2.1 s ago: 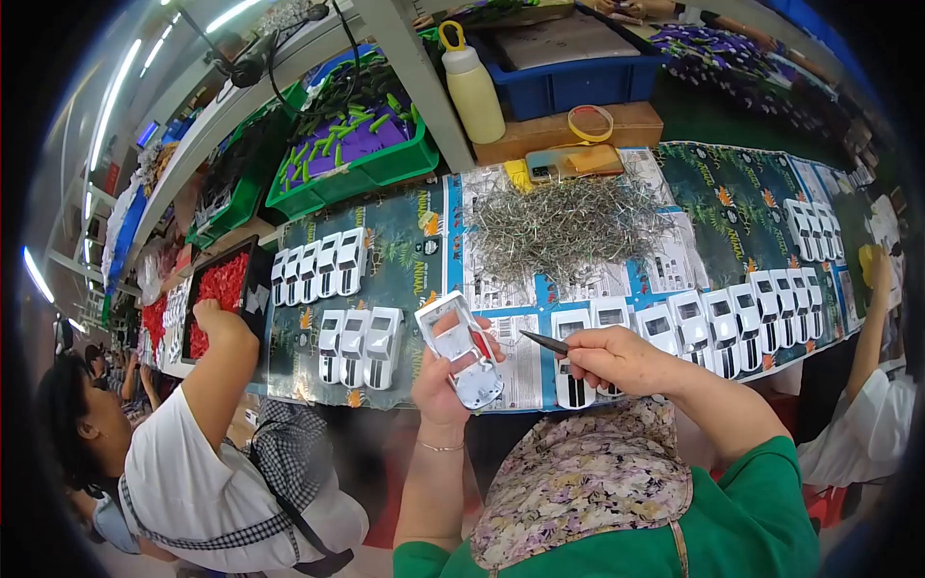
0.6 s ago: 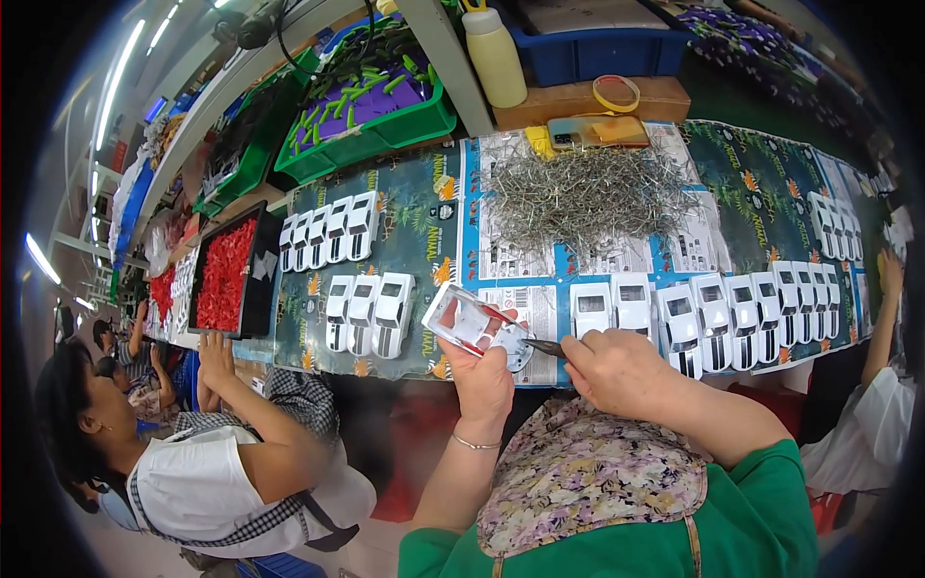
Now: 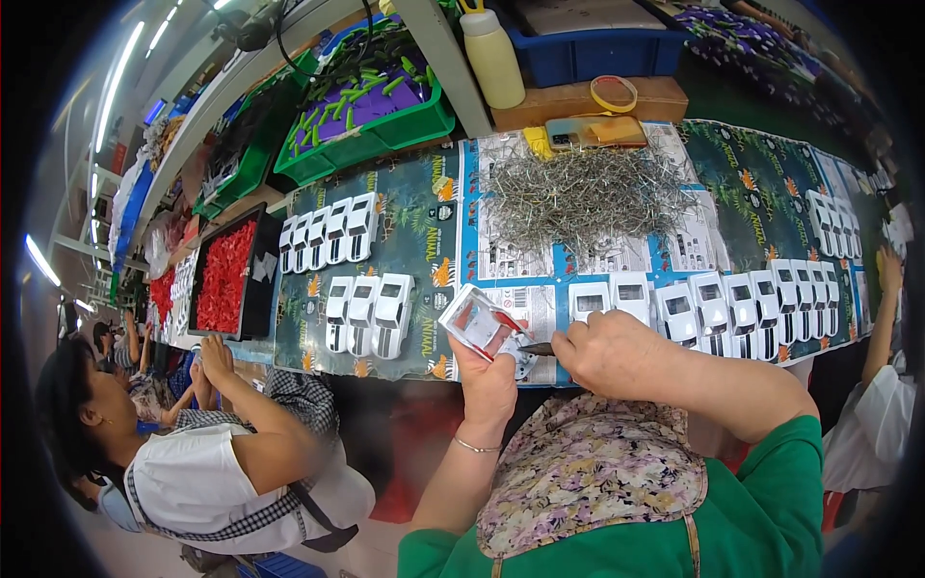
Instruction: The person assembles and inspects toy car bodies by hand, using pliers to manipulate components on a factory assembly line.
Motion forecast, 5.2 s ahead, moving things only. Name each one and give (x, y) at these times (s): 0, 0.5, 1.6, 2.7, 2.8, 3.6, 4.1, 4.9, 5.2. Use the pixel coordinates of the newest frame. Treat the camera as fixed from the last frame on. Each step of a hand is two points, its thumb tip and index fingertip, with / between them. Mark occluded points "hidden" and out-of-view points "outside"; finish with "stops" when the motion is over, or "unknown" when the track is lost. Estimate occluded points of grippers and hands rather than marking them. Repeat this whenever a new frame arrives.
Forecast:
red-handled pliers: (545, 348) (566, 353) (548, 280) (566, 282) (566, 282) (577, 309) (567, 325) (561, 342) (564, 339)
white toy car body: (484, 331) (462, 303) (406, 311) stops
white toy car body: (590, 318) (590, 318) (590, 335) (473, 346) (471, 346) (478, 327) (466, 331) (471, 351) (469, 347)
left hand: (509, 358)/(469, 301) (486, 332)/(465, 293) (607, 358)/(605, 328) (466, 347)/(478, 310) (467, 348)/(477, 309) (490, 335)/(490, 288) (480, 345)/(470, 293) (478, 371)/(474, 309) (475, 359)/(466, 303)
right hand: (579, 370)/(571, 345) (584, 377)/(585, 355) (573, 283)/(568, 275) (596, 289)/(587, 274) (595, 289)/(587, 275) (609, 316)/(607, 306) (589, 346)/(588, 324) (570, 362)/(572, 357) (574, 360)/(572, 353)

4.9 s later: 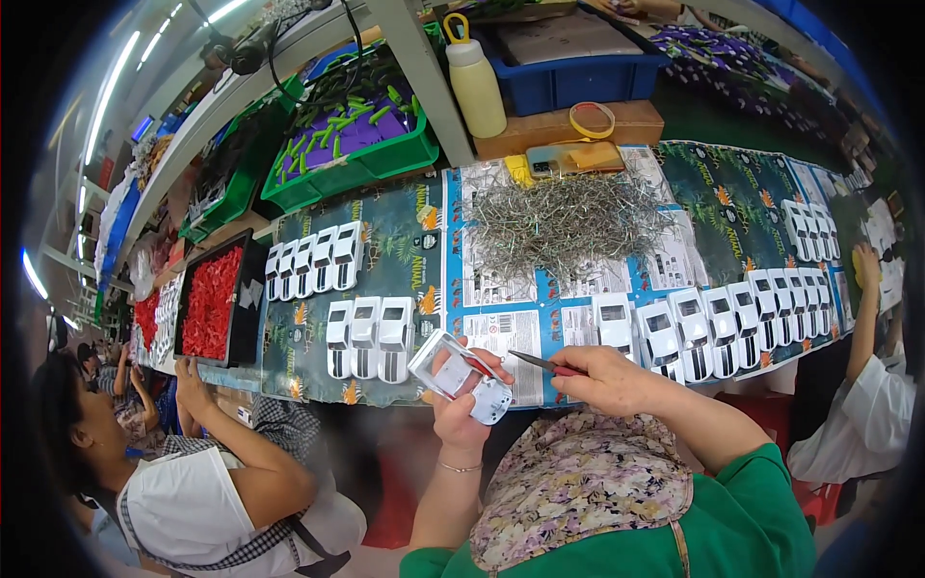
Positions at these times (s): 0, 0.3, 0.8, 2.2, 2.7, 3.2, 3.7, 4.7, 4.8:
red-handled pliers: (546, 364) (550, 360) (539, 384) (538, 381) (527, 375) (529, 378) (569, 370) (562, 293) (559, 292)
white toy car body: (461, 376) (459, 372) (450, 360) (456, 357) (472, 353) (468, 357) (446, 334) (349, 339) (349, 339)
left hand: (467, 396)/(461, 335) (464, 384)/(452, 329) (426, 375)/(426, 326) (482, 378)/(433, 326) (492, 385)/(456, 329) (493, 385)/(461, 332) (463, 354)/(441, 324) (614, 383)/(617, 366) (633, 380)/(634, 360)
right hand: (557, 383)/(557, 377) (561, 381)/(558, 374) (552, 397)/(552, 388) (554, 396)/(554, 387) (559, 384)/(557, 372) (555, 390)/(554, 375) (591, 389)/(580, 365) (587, 295)/(581, 289) (588, 293)/(583, 288)

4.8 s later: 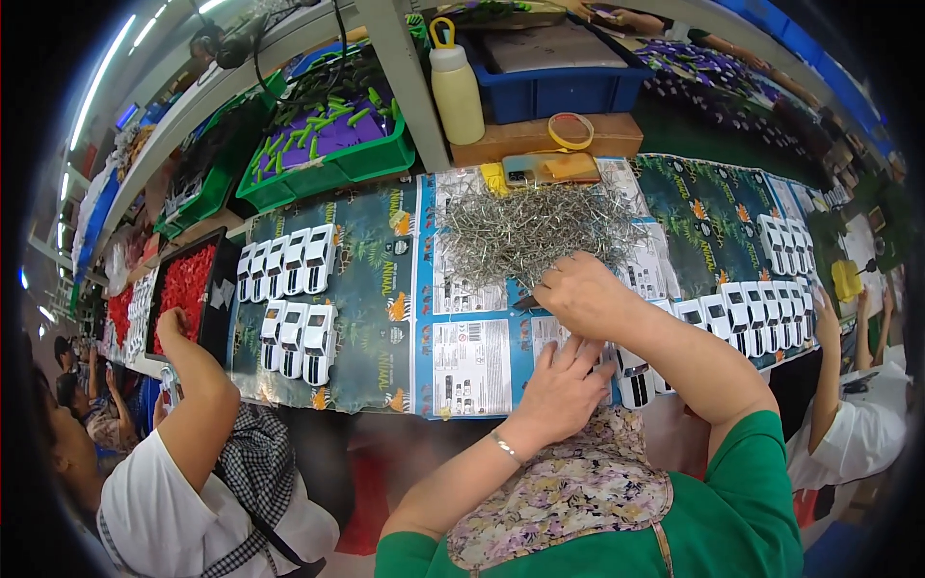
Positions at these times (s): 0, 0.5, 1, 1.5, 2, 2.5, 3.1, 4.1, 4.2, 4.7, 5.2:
red-handled pliers: (529, 302) (555, 293) (526, 358) (521, 363) (516, 380) (517, 382) (527, 380) (505, 395) stops
white toy car body: (590, 361) (534, 358) (438, 374) (478, 368) (424, 379) (440, 387) (431, 383) (410, 382) (409, 383) (412, 380) (418, 372)
left hand: (602, 390)/(603, 371) (518, 396)/(511, 350) (446, 393)/(457, 339) (483, 398)/(486, 343) (422, 399)/(433, 359) (435, 398)/(447, 363) (435, 391)/(447, 353) (392, 419)/(393, 348) (392, 418)/(393, 347) (394, 416)/(396, 345) (454, 393)/(423, 346)
right hand: (558, 304)/(553, 298) (591, 307)/(576, 290) (565, 360)/(567, 355) (561, 367)/(563, 359) (534, 402)/(529, 383) (527, 400)/(521, 384) (533, 399)/(525, 382) (520, 409)/(516, 394) stops

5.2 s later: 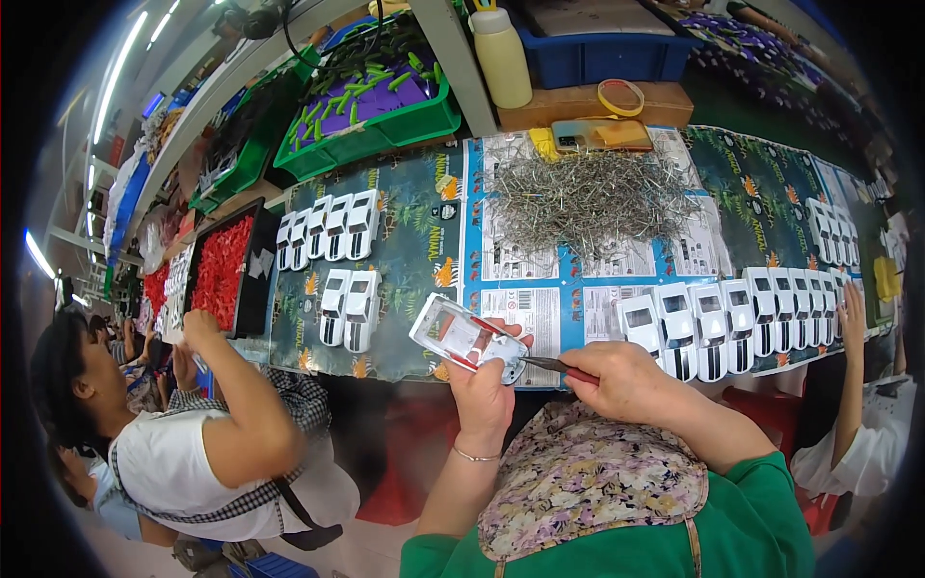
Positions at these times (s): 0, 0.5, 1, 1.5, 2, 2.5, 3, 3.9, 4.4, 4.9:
red-handled pliers: (555, 366) (549, 364) (543, 362) (557, 356) (601, 349) (607, 278) (563, 267) (575, 335) (568, 348) (573, 351)
white toy car body: (468, 340) (497, 340) (492, 339) (457, 309) (373, 299) (345, 310) stops
white toy car body: (640, 334) (640, 334) (640, 334) (640, 334) (640, 334) (558, 330) (459, 341) (472, 344) (476, 367) (469, 348)
left hand: (502, 363)/(471, 313) (519, 373)/(486, 317) (518, 374)/(486, 319) (491, 337)/(450, 291) (387, 310)/(367, 288) (564, 328)/(539, 285) (438, 326)/(468, 308) (470, 347)/(480, 286) (468, 375)/(477, 307) (440, 359)/(450, 308)
right hand: (571, 382)/(564, 365) (583, 374)/(579, 357) (579, 371)/(580, 356) (583, 373)/(578, 354) (627, 381)/(612, 344) (624, 301)/(623, 276) (589, 276)/(591, 268) (601, 354)/(594, 335) (585, 369)/(579, 353) (591, 370)/(580, 359)

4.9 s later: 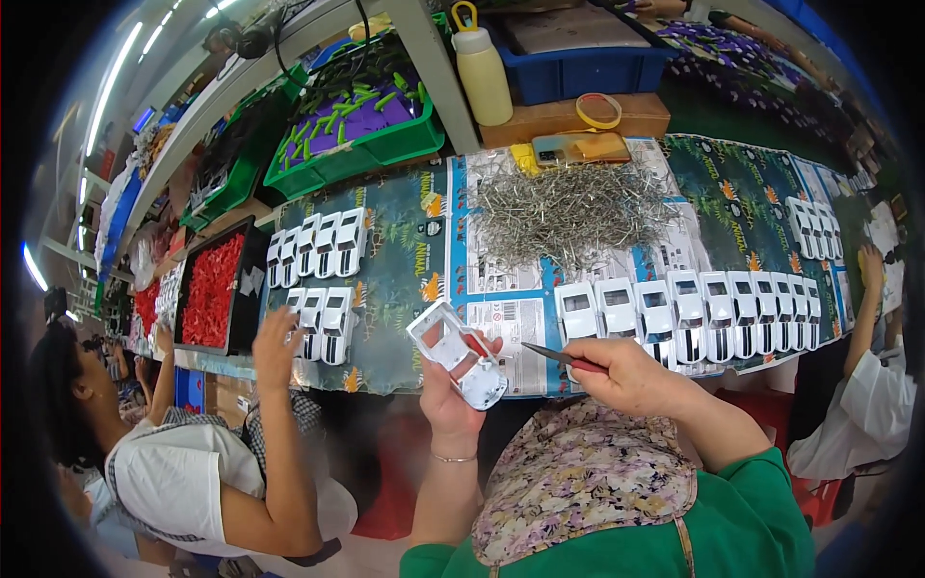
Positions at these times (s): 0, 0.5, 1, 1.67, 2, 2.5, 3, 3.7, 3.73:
red-handled pliers: (559, 357) (548, 374) (546, 372) (540, 370) (523, 365) (523, 367) (584, 337) (561, 266) (562, 267)
white toy car body: (457, 355) (452, 350) (454, 346) (459, 344) (465, 342) (470, 343) (361, 327) stops
white toy car body: (581, 327) (581, 327) (581, 327) (581, 327) (581, 327) (581, 327) (581, 327) (546, 334) (542, 334)
left hand: (430, 369)/(438, 320) (419, 370)/(423, 317) (420, 369)/(426, 315) (486, 367)/(437, 316) (493, 370)/(452, 318) (493, 373)/(454, 317) (385, 337)/(365, 310) (567, 366)/(566, 343) (558, 366)/(557, 339)
right hand: (577, 374)/(566, 365) (564, 391)/(554, 375) (563, 388)/(553, 373) (558, 385)/(559, 379) (560, 384)/(546, 361) (559, 385)/(548, 365) (606, 357)/(602, 338) (579, 281)/(585, 276) (580, 283)/(587, 279)

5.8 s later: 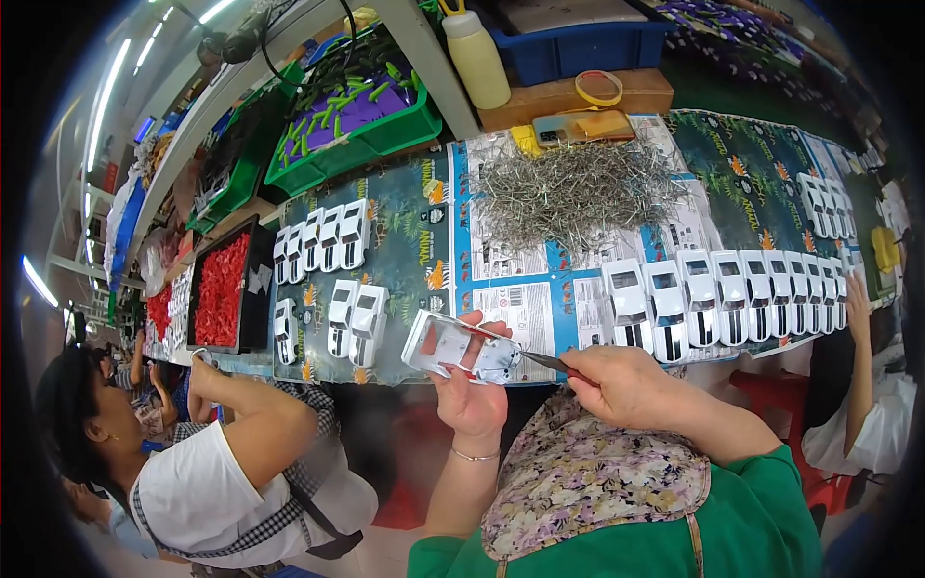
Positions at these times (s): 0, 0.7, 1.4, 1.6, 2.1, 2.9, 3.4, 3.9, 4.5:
red-handled pliers: (556, 364) (547, 356) (548, 359) (575, 355) (756, 265) (732, 283) (610, 285) (504, 260) (542, 276)
white toy car body: (461, 348) (477, 342) (487, 336) (444, 311) (361, 327) stops
white toy car body: (627, 308) (627, 308) (627, 308) (627, 308) (627, 308) (552, 337) (428, 341) (393, 353) (446, 326)
white toy car body: (665, 311) (665, 311) (665, 311) (665, 311) (665, 311) (598, 336) (461, 344) (452, 353) (452, 353)
white toy car body: (698, 298) (698, 298) (698, 298) (698, 298) (698, 298) (635, 325) (504, 333) stops
white toy car body: (730, 296) (730, 296) (730, 296) (730, 296) (730, 296) (674, 323) (546, 330) stops
white toy car body: (757, 295) (757, 295) (757, 295) (757, 295) (757, 295) (709, 317) (587, 327) stops
white toy car body: (781, 293) (781, 293) (781, 293) (781, 293) (781, 293) (738, 311) (626, 327) stops
left hand: (452, 369)/(430, 317) (504, 364)/(457, 315) (510, 362)/(472, 308) (450, 336)/(430, 298) (415, 307)/(393, 275) (569, 357)/(556, 324) (439, 343)/(426, 322) (378, 352)/(388, 321) (483, 359)/(447, 294)
right hand: (574, 384)/(566, 367) (568, 378)/(573, 361) (573, 379)/(569, 355) (591, 378)/(594, 355) (753, 285)/(764, 280) (735, 303)/(741, 288) (626, 302)/(625, 285) (523, 247)/(517, 245) (558, 289)/(554, 278)

